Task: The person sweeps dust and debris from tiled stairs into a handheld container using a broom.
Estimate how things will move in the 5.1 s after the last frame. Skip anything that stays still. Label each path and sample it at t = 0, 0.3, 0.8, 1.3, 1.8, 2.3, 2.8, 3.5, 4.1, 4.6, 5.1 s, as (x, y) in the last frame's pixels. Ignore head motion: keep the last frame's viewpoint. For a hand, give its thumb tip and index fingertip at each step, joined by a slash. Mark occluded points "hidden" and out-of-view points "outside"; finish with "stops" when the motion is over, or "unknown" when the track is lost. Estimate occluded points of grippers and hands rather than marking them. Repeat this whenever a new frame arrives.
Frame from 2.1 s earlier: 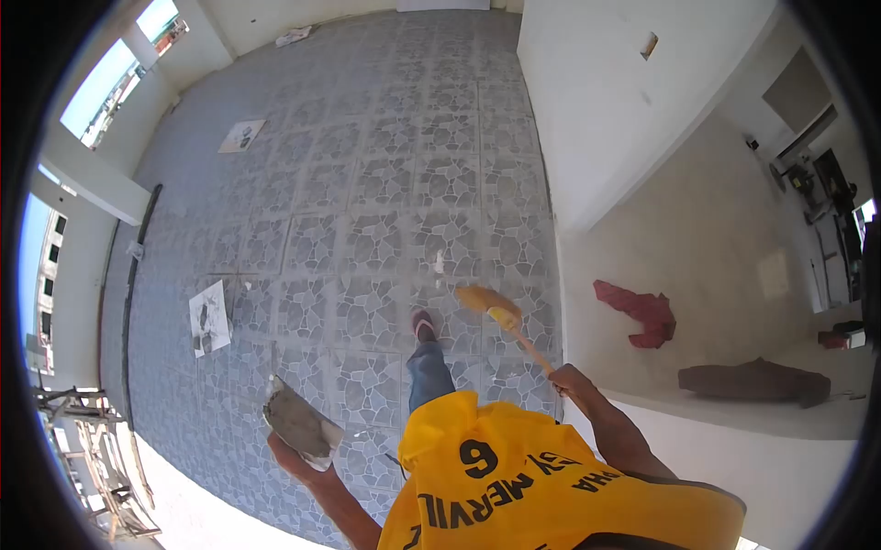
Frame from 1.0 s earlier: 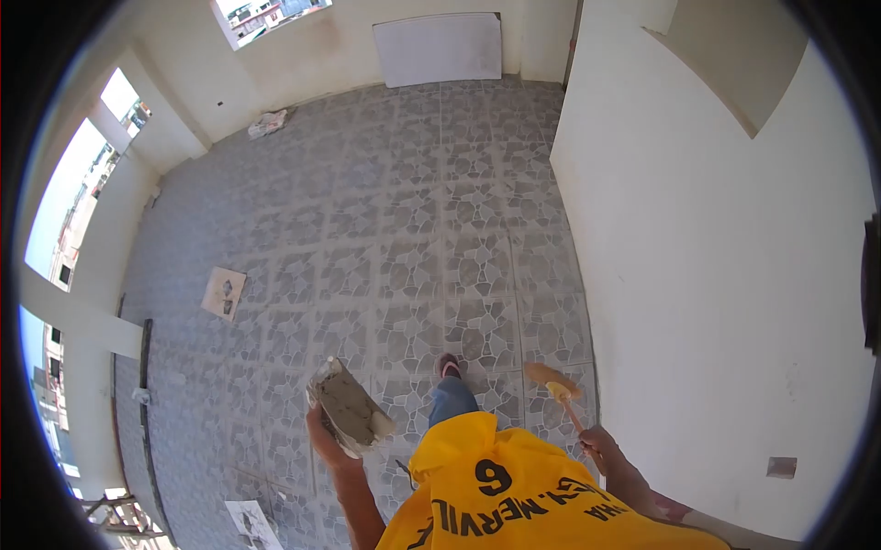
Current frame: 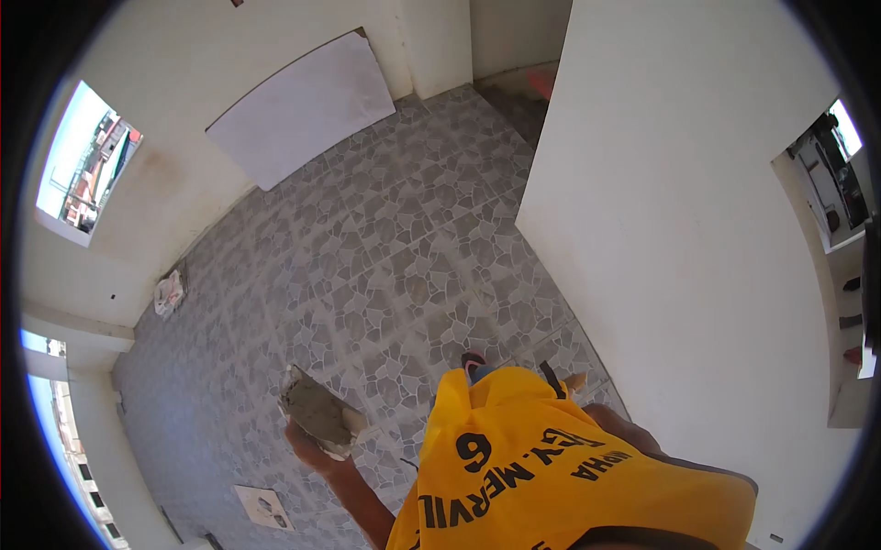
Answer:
soft straw broom with orange handle: (575, 384) (508, 245) (464, 112) (504, 57) (532, 58) (549, 59) (580, 92) (582, 90) (583, 135) (591, 134) (594, 129)
metal trowel loaded with gray mortar: (319, 411) (288, 261) (333, 35) outside outside outside (564, 6) (608, 38) (634, 56) (641, 72) (646, 82)
left hand: (329, 415)/(306, 412) (284, 260)/(279, 259) (323, 27)/(327, 32) outside outside outside (564, 2)/(567, 5) (607, 37)/(611, 38) (634, 53)/(639, 58) (648, 71)/(647, 77) (654, 83)/(652, 88)
right hand: (583, 411)/(585, 415) (536, 294)/(537, 300) (472, 138)/(479, 150) (500, 66)/(503, 72) (518, 62)/(516, 65) (523, 55)/(519, 54) (560, 88)/(555, 88) (559, 74)/(558, 76) (591, 128)/(588, 128) (596, 121)/(592, 124) (598, 122)/(594, 124)

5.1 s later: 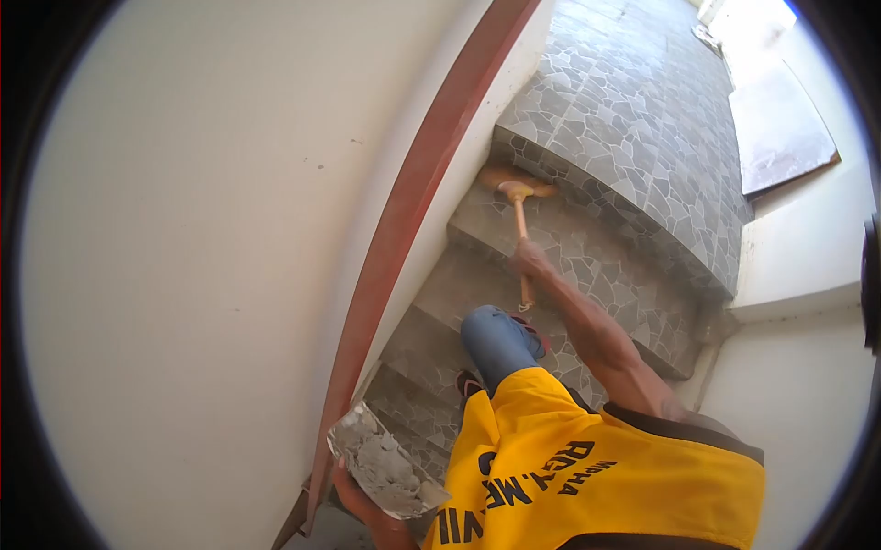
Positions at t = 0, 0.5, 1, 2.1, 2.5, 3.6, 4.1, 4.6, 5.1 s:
soft straw broom with orange handle: (518, 199) (524, 233) (511, 264) (717, 361) (727, 354) (728, 331) (729, 342) (717, 357) (703, 390)
metal trowel loaded with gray mortar: (381, 465) (378, 481) (413, 448) (485, 398) (609, 391) (642, 402) (604, 401) (634, 430) (629, 419)
left hand: (336, 463)/(351, 437) (363, 486)/(351, 470) (378, 444)/(398, 424) (478, 392)/(478, 372) (609, 378)/(611, 365) (639, 387)/(648, 371) (606, 419)/(600, 383) (639, 425)/(637, 412) (632, 411)/(637, 396)
right hand: (514, 256)/(520, 253) (574, 300)/(570, 286) (570, 343)/(568, 321) (693, 357)/(697, 355) (703, 423)/(709, 412) (724, 390)/(726, 385) (719, 395)/(719, 390) (705, 400)/(705, 396) (694, 447)/(696, 437)

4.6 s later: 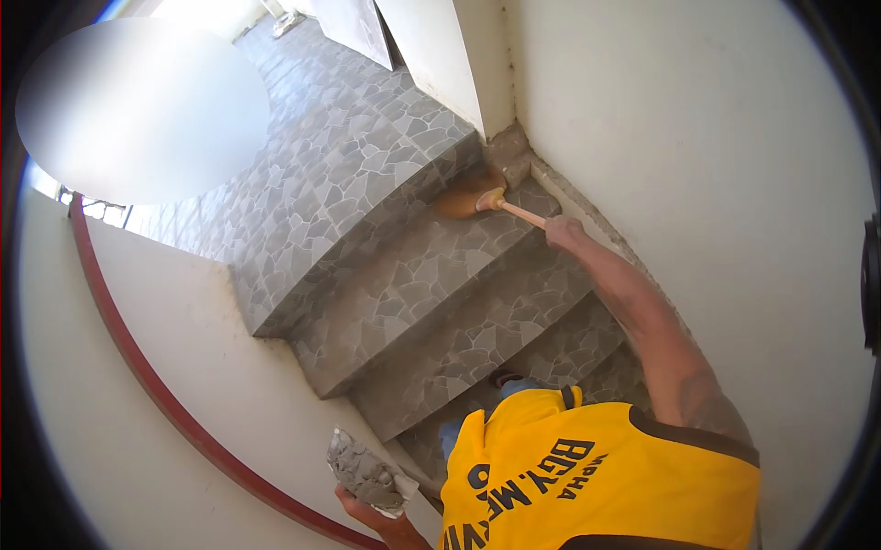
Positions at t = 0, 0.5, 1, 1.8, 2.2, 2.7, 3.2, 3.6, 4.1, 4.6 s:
soft straw broom with orange handle: (501, 203) (532, 240) (548, 220) (491, 248) (393, 298) (376, 278) (432, 225) (309, 349) (414, 237) (281, 372)
metal trowel loaded with gray mortar: (369, 474) (361, 470) (361, 457) (338, 482) (333, 506) (345, 539) (340, 545) (343, 545) (346, 549) outside
left hand: (347, 480)/(350, 466) (333, 477)/(343, 454) (327, 460)/(341, 439) (312, 490)/(320, 471) (313, 512)/(317, 500) (326, 548)/(331, 535) outside/(326, 546) outside/(330, 544) outside outside
right hand: (552, 235)/(551, 230) (606, 274)/(598, 262) (629, 249)/(619, 240) (516, 305)/(517, 294) (479, 308)/(478, 289) (411, 307)/(419, 304) (443, 268)/(448, 266) (367, 361)/(366, 351) (428, 285)/(438, 277) (327, 381)/(332, 376)

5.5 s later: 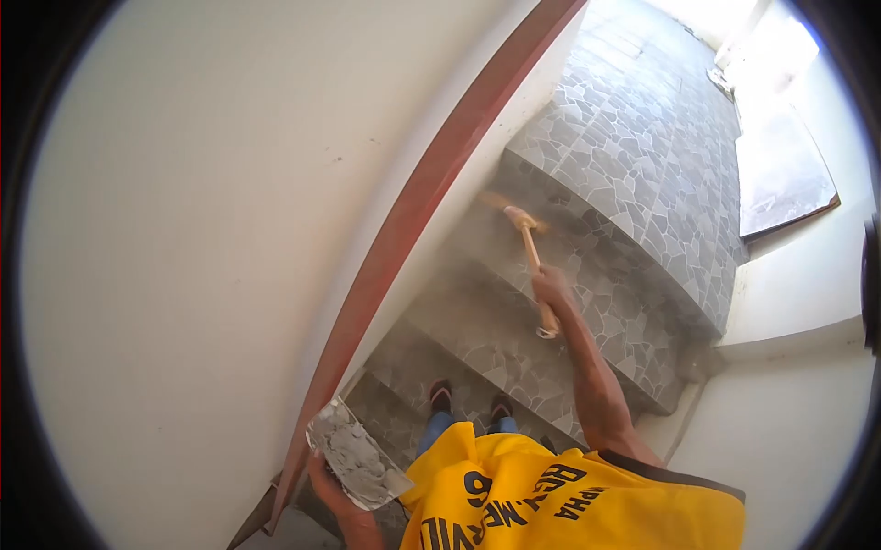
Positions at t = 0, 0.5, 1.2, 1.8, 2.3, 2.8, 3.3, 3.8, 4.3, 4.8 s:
soft straw broom with orange handle: (524, 228) (521, 205) (518, 211) (505, 213) (493, 241) (533, 214) (524, 200) (536, 198) (542, 203) (526, 207)
metal trowel loaded with gray mortar: (357, 455) (326, 433) (325, 425) (313, 425) (305, 424) (326, 435) (345, 410) (318, 408) (324, 407) (340, 387)
left hand: (313, 452)/(330, 431) (289, 430)/(301, 415) (284, 416)/(303, 399) (273, 416)/(293, 400) (272, 416)/(287, 400) (309, 439)/(301, 422) (348, 409)/(318, 394) (342, 402)/(276, 386) (349, 399)/(285, 377) (363, 386)/(306, 362)
right hand: (534, 276)/(534, 277) (518, 248)/(518, 248) (542, 256)/(541, 264) (517, 238)/(519, 245) (522, 268)/(523, 273) (527, 237)/(525, 243) (507, 230)/(505, 235) (531, 230)/(531, 238) (511, 241)/(516, 242) (497, 244)/(499, 243)

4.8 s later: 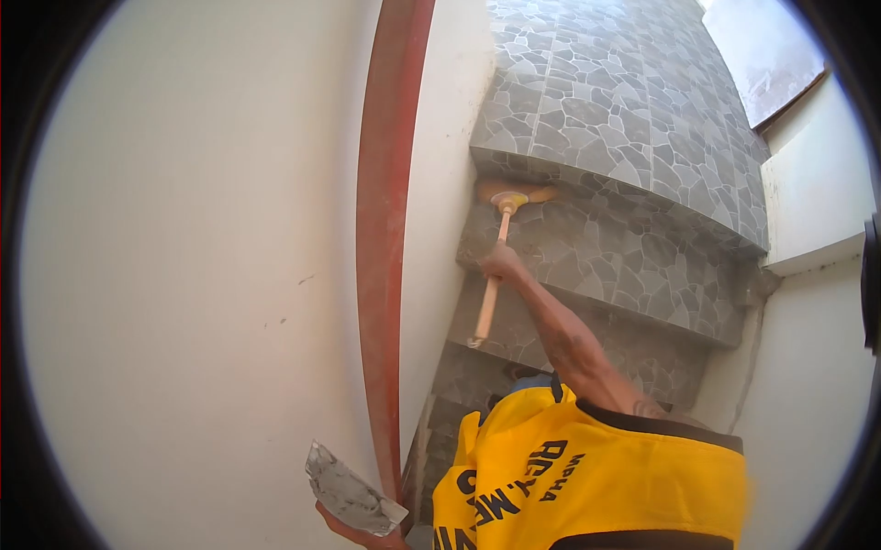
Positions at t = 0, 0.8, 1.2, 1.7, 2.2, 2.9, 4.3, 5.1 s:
soft straw broom with orange handle: (507, 210) (500, 223) (504, 219) (511, 205) (505, 219) (505, 221) (495, 235) (501, 298)
metal trowel loaded with gray mortar: (352, 492) (359, 501) (363, 505) (363, 499) (365, 498) (375, 501) (364, 503) (354, 498)
left hand: (365, 491)/(326, 479) (361, 495)/(327, 483) (374, 497)/(333, 490) (360, 492)/(338, 487) (347, 500)/(334, 484) (368, 495)/(347, 486) (339, 504)/(337, 491) (351, 501)/(335, 486)
right hand: (491, 262)/(494, 258) (494, 261)/(495, 253) (508, 248)/(510, 243) (503, 261)/(510, 256) (517, 262)/(520, 260) (501, 278)/(504, 278) (513, 273)/(516, 271) (560, 341)/(554, 336)

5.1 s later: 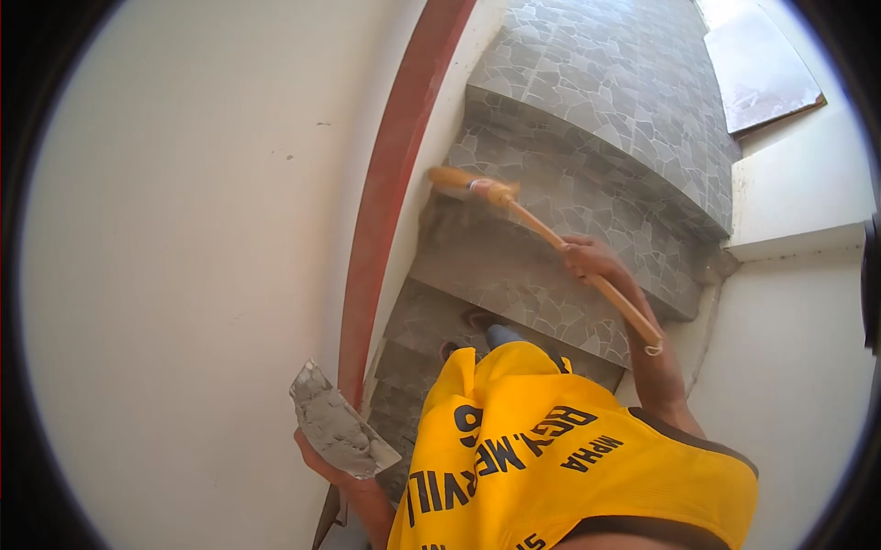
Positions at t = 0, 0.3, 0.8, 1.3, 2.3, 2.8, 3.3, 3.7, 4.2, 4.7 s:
soft straw broom with orange handle: (508, 202) (626, 191) (487, 229) (559, 174) (476, 215) (476, 173) (520, 153) (517, 153) (508, 142) (519, 127)
left hand: (337, 427)/(312, 410) (328, 424)/(310, 407) (324, 422)/(311, 408) (329, 426)/(306, 415) (326, 433)/(301, 413) (323, 440)/(309, 414) (327, 437)/(308, 418) (326, 446)/(306, 432) (329, 435)/(319, 411) (331, 427)/(322, 396)
right hand: (566, 249)/(556, 248) (624, 219)/(620, 217) (508, 282)/(501, 282) (555, 223)/(558, 229) (548, 246)/(546, 238) (489, 228)/(489, 224) (520, 199)/(516, 206) (559, 231)/(549, 235) (549, 199)/(554, 205) (571, 210)/(560, 201)

